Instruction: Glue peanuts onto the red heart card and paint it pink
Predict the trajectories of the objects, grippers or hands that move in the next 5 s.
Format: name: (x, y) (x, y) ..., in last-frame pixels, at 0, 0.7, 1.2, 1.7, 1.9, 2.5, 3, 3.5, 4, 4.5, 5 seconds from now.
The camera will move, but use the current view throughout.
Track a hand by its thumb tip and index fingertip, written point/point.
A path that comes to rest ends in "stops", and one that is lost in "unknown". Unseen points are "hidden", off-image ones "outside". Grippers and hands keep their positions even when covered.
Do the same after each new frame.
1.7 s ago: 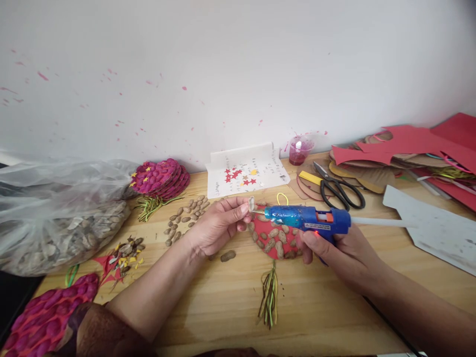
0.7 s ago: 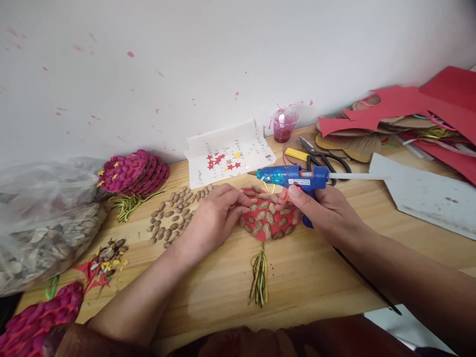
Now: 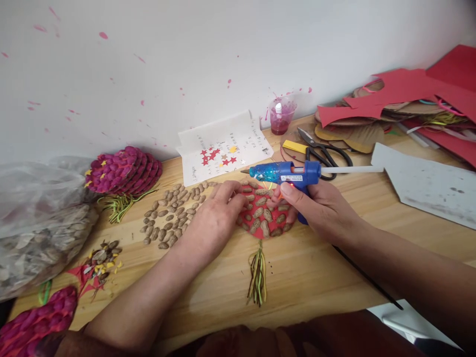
left hand: (244, 207)/(249, 203) (244, 208)/(253, 201) (233, 199)/(245, 199) (245, 204)/(250, 206) (239, 207)/(251, 205) (241, 221)/(252, 209) (245, 223)/(251, 212) (245, 221)/(252, 213) (241, 220)/(252, 214) (243, 196)/(246, 198) (245, 196)/(247, 198)

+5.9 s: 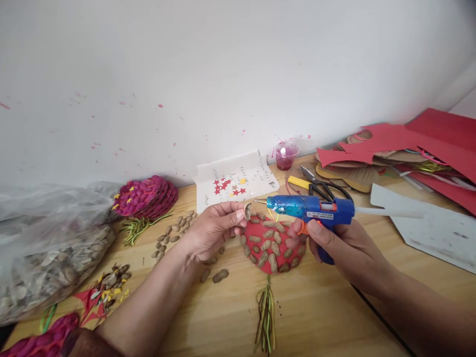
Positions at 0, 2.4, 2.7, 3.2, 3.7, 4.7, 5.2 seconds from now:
blue hot glue gun: (312, 210) (311, 213) (311, 213) (310, 212) (310, 217) (305, 223) (305, 222)
right hand: (305, 221)/(297, 233) (303, 226)/(298, 242) (303, 226)/(300, 245) (303, 225)/(301, 239) (302, 230)/(301, 245) (298, 237)/(300, 252) (298, 236)/(297, 249)

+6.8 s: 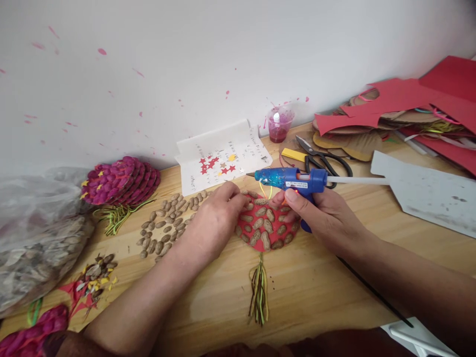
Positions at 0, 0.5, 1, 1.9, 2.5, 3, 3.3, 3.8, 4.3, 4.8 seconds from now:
peanut shell half: (248, 205) (249, 206) (249, 205) (247, 222) stops
left hand: (242, 210)/(252, 210) (245, 210)/(251, 213) (246, 209)/(250, 214) (235, 200)/(245, 204) (244, 204)/(249, 208) (243, 204)/(248, 210) (244, 204)/(249, 211) (244, 204)/(248, 212) (233, 199)/(241, 201) (242, 200)/(246, 202)

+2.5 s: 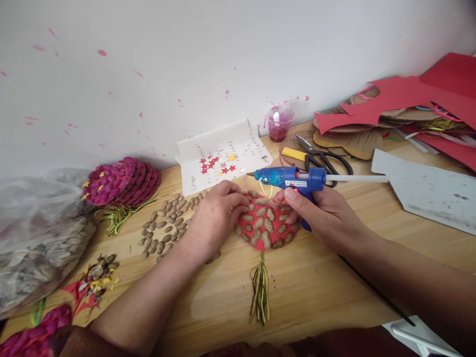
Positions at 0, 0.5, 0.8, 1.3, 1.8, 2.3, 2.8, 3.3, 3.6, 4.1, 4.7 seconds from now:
blue hot glue gun: (294, 178) (293, 179) (292, 179) (292, 177) (295, 175) (295, 175) (294, 176) (298, 174) (311, 175) (303, 188) (302, 187)
left hand: (244, 204)/(249, 208) (244, 204)/(249, 209) (245, 203)/(250, 211) (244, 203)/(249, 211) (234, 199)/(242, 200) (242, 199)/(247, 202) (245, 199)/(248, 206) (241, 197)/(246, 201) (242, 189)/(239, 193) stops
right hand: (285, 189)/(271, 190) (284, 190)/(271, 189) (284, 190)/(274, 195) (281, 186)/(277, 197) (284, 182)/(280, 195) (286, 181)/(281, 197) (284, 182)/(280, 198) (288, 181)/(282, 197) (301, 186)/(288, 202) (296, 202)/(292, 216) (294, 202)/(285, 212)

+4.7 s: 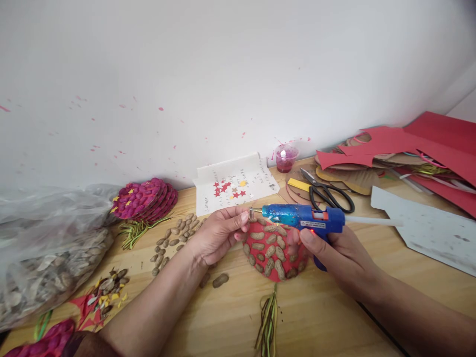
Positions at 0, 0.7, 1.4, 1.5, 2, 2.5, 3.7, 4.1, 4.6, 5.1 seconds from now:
blue hot glue gun: (306, 217) (307, 216) (306, 216) (306, 216) (303, 222) (301, 222) (301, 211) (299, 210) stops
left hand: (254, 216)/(250, 221) (255, 216)/(255, 220) (254, 215)/(252, 218) (253, 215)/(251, 217) (249, 211)/(248, 213) (249, 212)/(250, 214) (251, 214)/(248, 215) (251, 222)/(258, 228) (251, 228)/(260, 229) (252, 227)/(260, 230)
right hand: (300, 231)/(292, 239) (300, 228)/(294, 239) (299, 228)/(296, 241) (298, 228)/(295, 240) (298, 234)/(291, 242) (295, 235)/(290, 248) (294, 222)/(285, 227) (292, 218)/(280, 217) stops

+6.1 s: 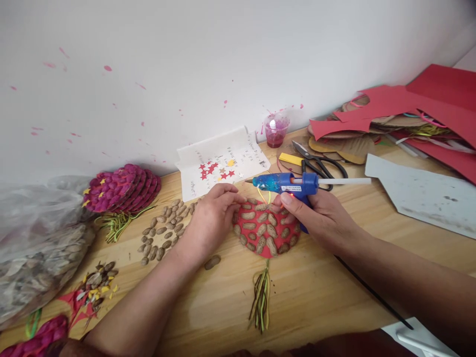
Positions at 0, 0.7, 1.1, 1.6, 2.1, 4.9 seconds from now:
left hand: (234, 202)/(246, 204) (243, 203)/(248, 207) (244, 202)/(248, 206) (244, 202)/(249, 209) (233, 210)/(249, 207) (245, 222)/(252, 209)
right hand: (281, 196)/(275, 201) (281, 195)/(271, 197) (281, 195)/(274, 200) (280, 192)/(274, 200) (279, 186)/(276, 193) unknown

